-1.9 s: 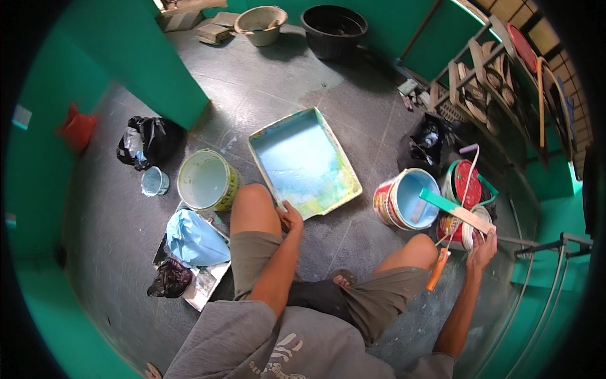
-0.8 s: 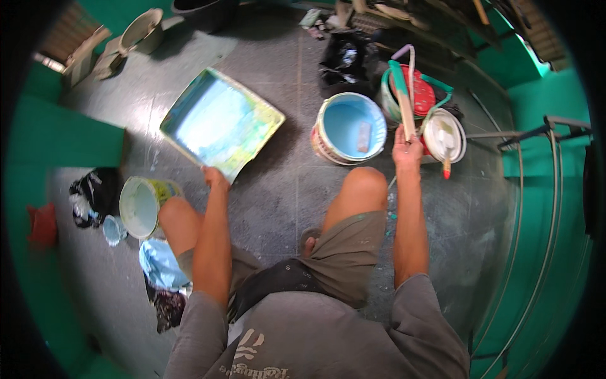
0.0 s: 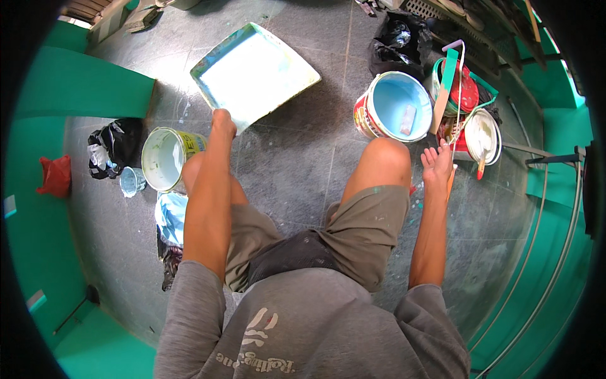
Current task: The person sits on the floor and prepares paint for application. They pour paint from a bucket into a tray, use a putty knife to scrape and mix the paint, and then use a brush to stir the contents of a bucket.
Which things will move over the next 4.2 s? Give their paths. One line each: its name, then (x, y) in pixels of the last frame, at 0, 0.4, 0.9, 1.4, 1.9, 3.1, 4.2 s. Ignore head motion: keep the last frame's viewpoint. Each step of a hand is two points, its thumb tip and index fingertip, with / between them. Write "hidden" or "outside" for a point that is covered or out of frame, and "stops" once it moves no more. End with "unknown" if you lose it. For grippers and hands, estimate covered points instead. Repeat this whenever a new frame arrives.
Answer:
paint-stained rectangular tray: (254, 76) (250, 63) (252, 63) (248, 69) (246, 82) (258, 80) (254, 84)
flat paint-stained scraper blade: hidden hidden hidden hidden hidden outside (267, 6)
left hand: (220, 110)/(227, 110) (209, 96)/(214, 95) (215, 91)/(223, 89) (212, 97)/(223, 99) (208, 111)/(224, 114) (231, 127)/(236, 128) (224, 123)/(232, 128)
right hand: (444, 140)/(439, 144) (415, 165)/(414, 160) (422, 180)/(420, 174) (415, 153)/(413, 148) (392, 39)/(395, 38) outside outside

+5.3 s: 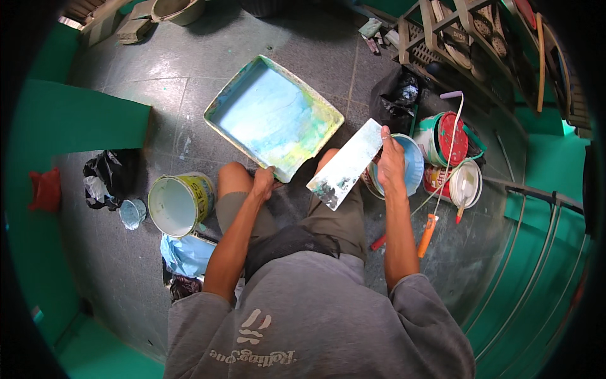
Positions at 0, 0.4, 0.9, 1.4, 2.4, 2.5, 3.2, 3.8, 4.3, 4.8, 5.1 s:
paint-stained rectangular tray: (273, 117) (280, 127) (280, 126) (277, 122) (277, 122) (277, 122) (277, 122) (280, 128) stops
flat paint-stained scraper blade: (347, 164) (360, 173) (336, 166) (320, 145) (391, 131) (399, 129) (387, 132) (296, 105) (281, 120) (270, 126) (269, 127)
left hand: (273, 166)/(277, 168) (281, 178)/(285, 182) (292, 174)/(276, 163) (317, 147)/(325, 135) (379, 103)/(379, 109) (386, 98)/(385, 104) (351, 105)/(351, 114) (254, 163)/(267, 164) stops
right hand: (385, 128)/(374, 132) (399, 138)/(387, 140) (369, 125)/(359, 129) (335, 158)/(339, 149) (395, 168)/(393, 161) (399, 163)/(398, 157) (391, 164)/(389, 157) (307, 117)/(310, 116) (297, 124)/(298, 123) (287, 130)/(289, 128) (282, 134)/(285, 132)

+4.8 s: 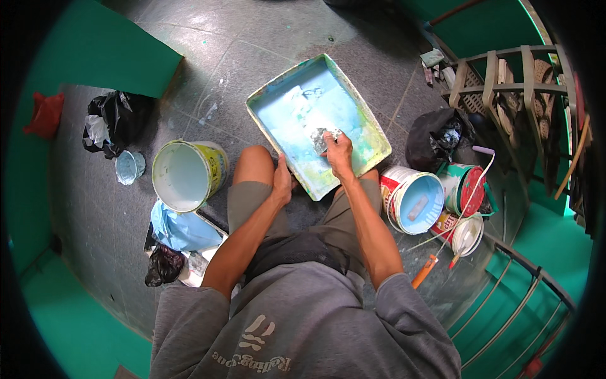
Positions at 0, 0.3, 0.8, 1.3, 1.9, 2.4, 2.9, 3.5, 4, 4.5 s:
flat paint-stained scraper blade: (311, 121) (309, 122) (302, 125) (321, 115) (324, 118) (339, 106) (308, 131) (348, 108) (335, 100) (322, 95)
right hand: (327, 132)/(328, 130) (321, 134)/(322, 132) (314, 136)/(315, 134) (336, 129)/(335, 128) (342, 129)/(342, 126) (348, 118)/(349, 117) (321, 140)/(321, 139) (357, 122)/(359, 124) (346, 117)/(350, 113) (323, 105)/(322, 102)

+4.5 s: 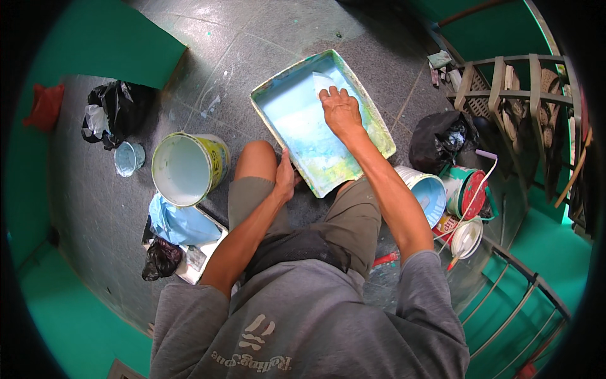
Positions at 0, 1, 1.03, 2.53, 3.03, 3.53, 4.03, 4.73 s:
flat paint-stained scraper blade: (328, 92) (298, 111) (296, 112) (323, 114) (324, 119) (328, 120) (331, 129) (347, 115)
left hand: (284, 149)/(298, 151) (286, 150)/(298, 151) (286, 150)/(299, 151) (212, 196)/(216, 196) (222, 151)/(243, 167) (248, 75)/(263, 69) (302, 156)/(301, 153) (300, 182)/(299, 169)
right hand: (328, 102)/(327, 98) (315, 126)/(311, 121) (313, 126)/(309, 121) (333, 126)/(335, 129) (332, 130)/(333, 137) (344, 134)/(344, 136) (345, 143)/(345, 145) (363, 127)/(364, 132)

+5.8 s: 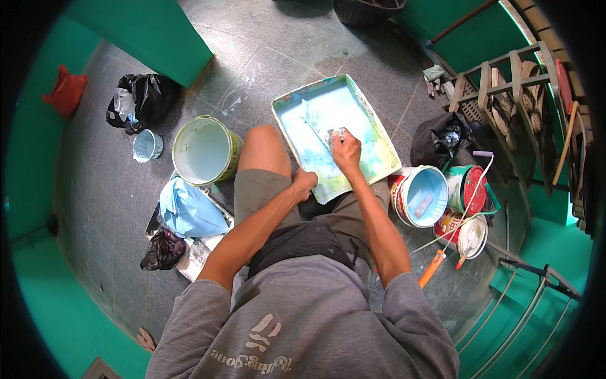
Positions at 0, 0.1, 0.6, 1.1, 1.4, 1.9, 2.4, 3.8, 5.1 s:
flat paint-stained scraper blade: (321, 122) (310, 124) (315, 118) (318, 122) (338, 120) (359, 114) (349, 112) (333, 119) (306, 126)
right hand: (336, 135)/(337, 134) (327, 135)/(329, 132) (329, 133)/(331, 128) (333, 131)/(335, 129) (350, 128)/(352, 127) (364, 121)/(369, 117) (358, 122)/(361, 119) (342, 135)/(344, 135) (320, 138)/(322, 134)

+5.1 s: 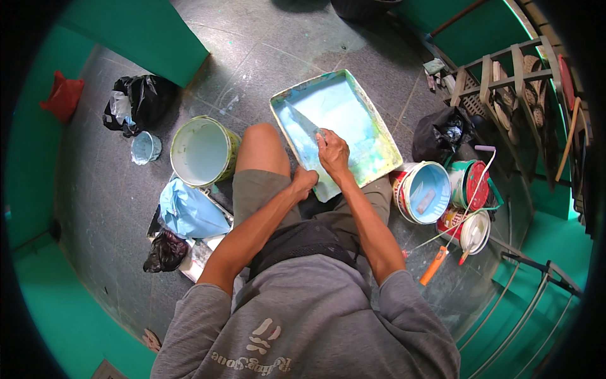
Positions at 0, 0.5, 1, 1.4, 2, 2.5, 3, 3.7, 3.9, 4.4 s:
flat paint-stained scraper blade: (305, 123) (302, 125) (333, 116) (363, 119) (363, 154) (349, 156) (352, 161) (350, 168) (328, 150) (325, 156)
right hand: (320, 135)/(322, 131) (317, 134)/(319, 132) (347, 127)/(350, 126) (373, 128)/(377, 130) (381, 169)/(380, 168) (366, 166)/(367, 165) (371, 172)/(372, 170) (369, 177)/(369, 175) (349, 157)/(350, 161) (346, 164)/(347, 166)

